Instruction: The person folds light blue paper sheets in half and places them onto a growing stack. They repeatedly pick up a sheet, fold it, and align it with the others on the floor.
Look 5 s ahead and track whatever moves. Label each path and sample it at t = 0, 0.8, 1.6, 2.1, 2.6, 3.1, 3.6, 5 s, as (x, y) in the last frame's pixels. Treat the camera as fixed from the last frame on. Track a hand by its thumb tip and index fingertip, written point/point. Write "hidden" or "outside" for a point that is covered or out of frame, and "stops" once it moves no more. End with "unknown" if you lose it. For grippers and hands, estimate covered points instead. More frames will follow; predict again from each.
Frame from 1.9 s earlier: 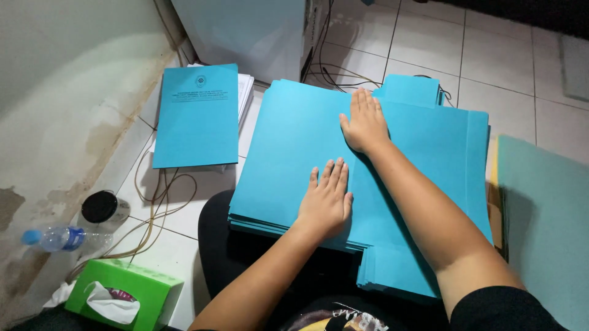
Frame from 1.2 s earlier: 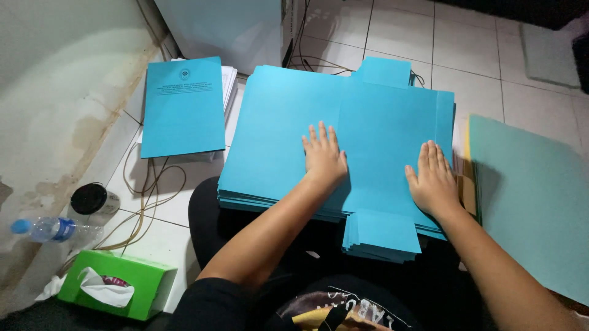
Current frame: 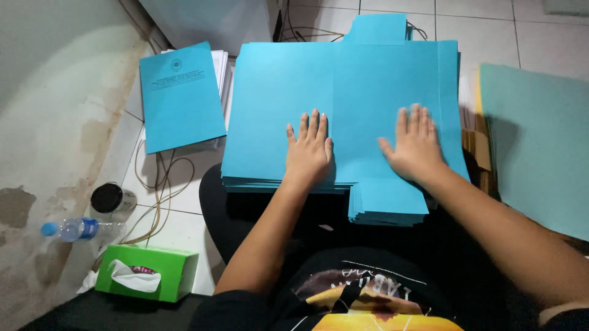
light blue printed paper folder: (182, 97) (182, 97) (182, 97) (182, 97) (176, 98) (176, 114) (169, 75) (333, 123)
left hand: (330, 140)/(324, 116) (323, 139)/(316, 115) (220, 117)/(224, 108) (231, 128)/(209, 120) (222, 129)/(207, 127) (228, 150)/(198, 124) (176, 128)/(168, 92) (338, 134)/(334, 102)
right hand: (380, 144)/(404, 112) (341, 49)/(374, 27) (269, 132)/(272, 101) (263, 126)/(269, 100) (262, 125)/(267, 100) (264, 124)/(268, 99) (291, 81)/(273, 92) (426, 135)/(435, 115)

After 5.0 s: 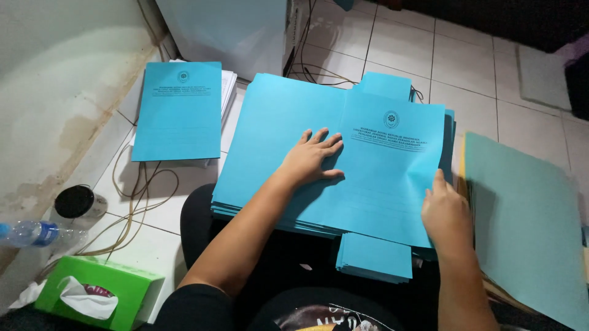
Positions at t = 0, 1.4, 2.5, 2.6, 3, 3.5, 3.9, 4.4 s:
left hand: (343, 175)/(342, 143) (250, 112)/(239, 99) (351, 139)/(352, 119) (350, 139)/(351, 119) (356, 140)/(355, 117) stops
right hand: (431, 192)/(440, 173) (327, 194)/(329, 166) (442, 245)/(435, 203) (458, 241)/(452, 203) (412, 161)/(431, 140) (417, 140)/(429, 119) (406, 233)/(413, 185) (384, 262)/(385, 205)

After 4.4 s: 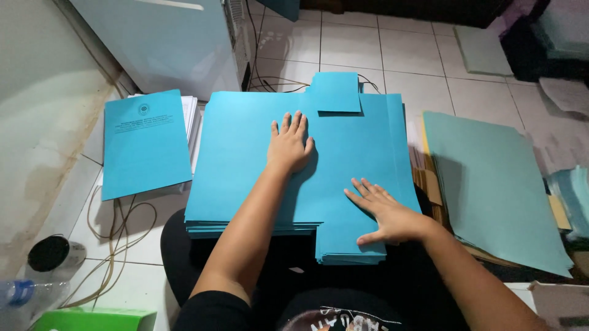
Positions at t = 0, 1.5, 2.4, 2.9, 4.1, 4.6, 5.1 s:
left hand: (311, 139)/(305, 118) (310, 142)/(302, 121) (320, 143)/(311, 123) (309, 156)/(306, 134) (318, 160)/(303, 139) (322, 136)/(305, 114) (314, 123)/(302, 105)
right hand: (353, 246)/(346, 192) (362, 137)/(388, 120) (363, 135)/(387, 117) (314, 223)/(325, 186) (344, 116)/(371, 102) (361, 155)/(384, 133) (361, 155)/(384, 132)

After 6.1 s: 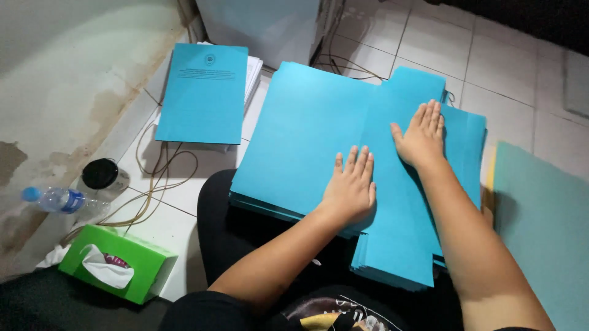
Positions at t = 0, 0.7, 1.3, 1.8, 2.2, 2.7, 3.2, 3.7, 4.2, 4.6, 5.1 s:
light blue printed paper folder: (204, 93) (204, 93) (204, 93) (204, 90) (201, 89) (362, 141) (357, 168) (355, 161) (350, 151) (354, 155) (370, 157)
left hand: (374, 186)/(371, 157) (224, 119)/(230, 111) (243, 145)/(231, 132) (225, 124)/(224, 131) (193, 96)/(192, 102) (416, 242)/(411, 237) (281, 115)/(252, 98) (299, 141)/(286, 122) (374, 179)/(382, 171) (368, 180)/(377, 176) (397, 159)/(401, 162)
right hand: (391, 126)/(424, 107) (307, 151)/(319, 123) (334, 135)/(361, 117) (341, 130)/(370, 114) (344, 130)/(370, 114) (432, 161)/(408, 148) (459, 208)/(465, 190) (475, 200)/(473, 183) (456, 195)/(453, 164) (458, 168)/(447, 170) (376, 200)/(416, 156)

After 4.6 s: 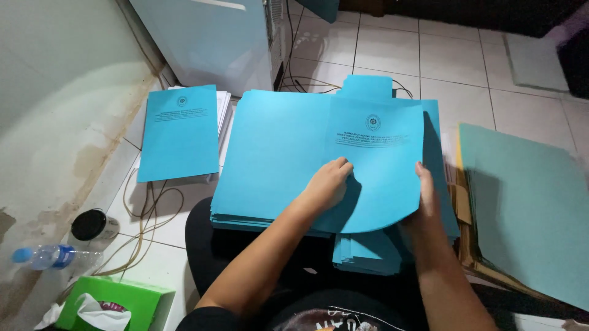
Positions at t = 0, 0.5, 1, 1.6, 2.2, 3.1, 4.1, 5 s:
light blue printed paper folder: (322, 161) (334, 160) (335, 162) (328, 162) (332, 161) (331, 162) (332, 162) (337, 166)
left hand: (340, 182)/(346, 176) (356, 156)/(363, 159) (241, 134)/(233, 143) (290, 149)/(283, 134) (339, 157)/(337, 137) (348, 168)/(348, 142) (348, 159)/(341, 133) (341, 154)/(335, 132)
right hand: (407, 153)/(403, 158) (337, 195)/(366, 149) (434, 192)/(428, 185) (423, 189)/(440, 176) (412, 206)/(440, 171) (413, 149)/(414, 129) (352, 262)/(353, 197) (358, 100)/(368, 91)

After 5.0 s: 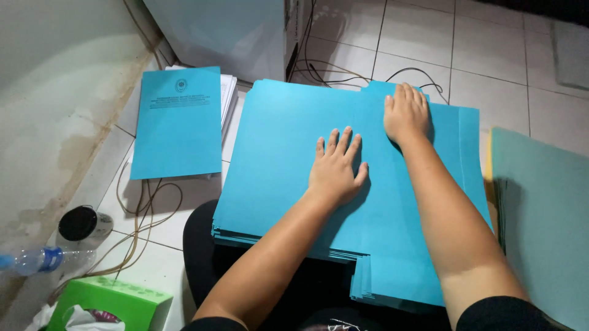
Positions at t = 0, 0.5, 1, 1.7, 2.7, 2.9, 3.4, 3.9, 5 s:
left hand: (366, 165)/(359, 137) (364, 163)/(356, 135) (367, 122)/(357, 97) (363, 145)/(357, 120) (354, 140)/(347, 115) (359, 140)/(351, 115) (352, 144)/(347, 121) (352, 145)/(347, 121) (385, 156)/(378, 123)
right hand: (387, 97)/(399, 87) (424, 215)/(455, 189) (398, 257)/(426, 225) (422, 226)/(464, 208) (427, 122)/(456, 110) (434, 195)/(476, 180) (373, 206)/(381, 172) (375, 103)/(395, 84) (425, 153)/(454, 134)

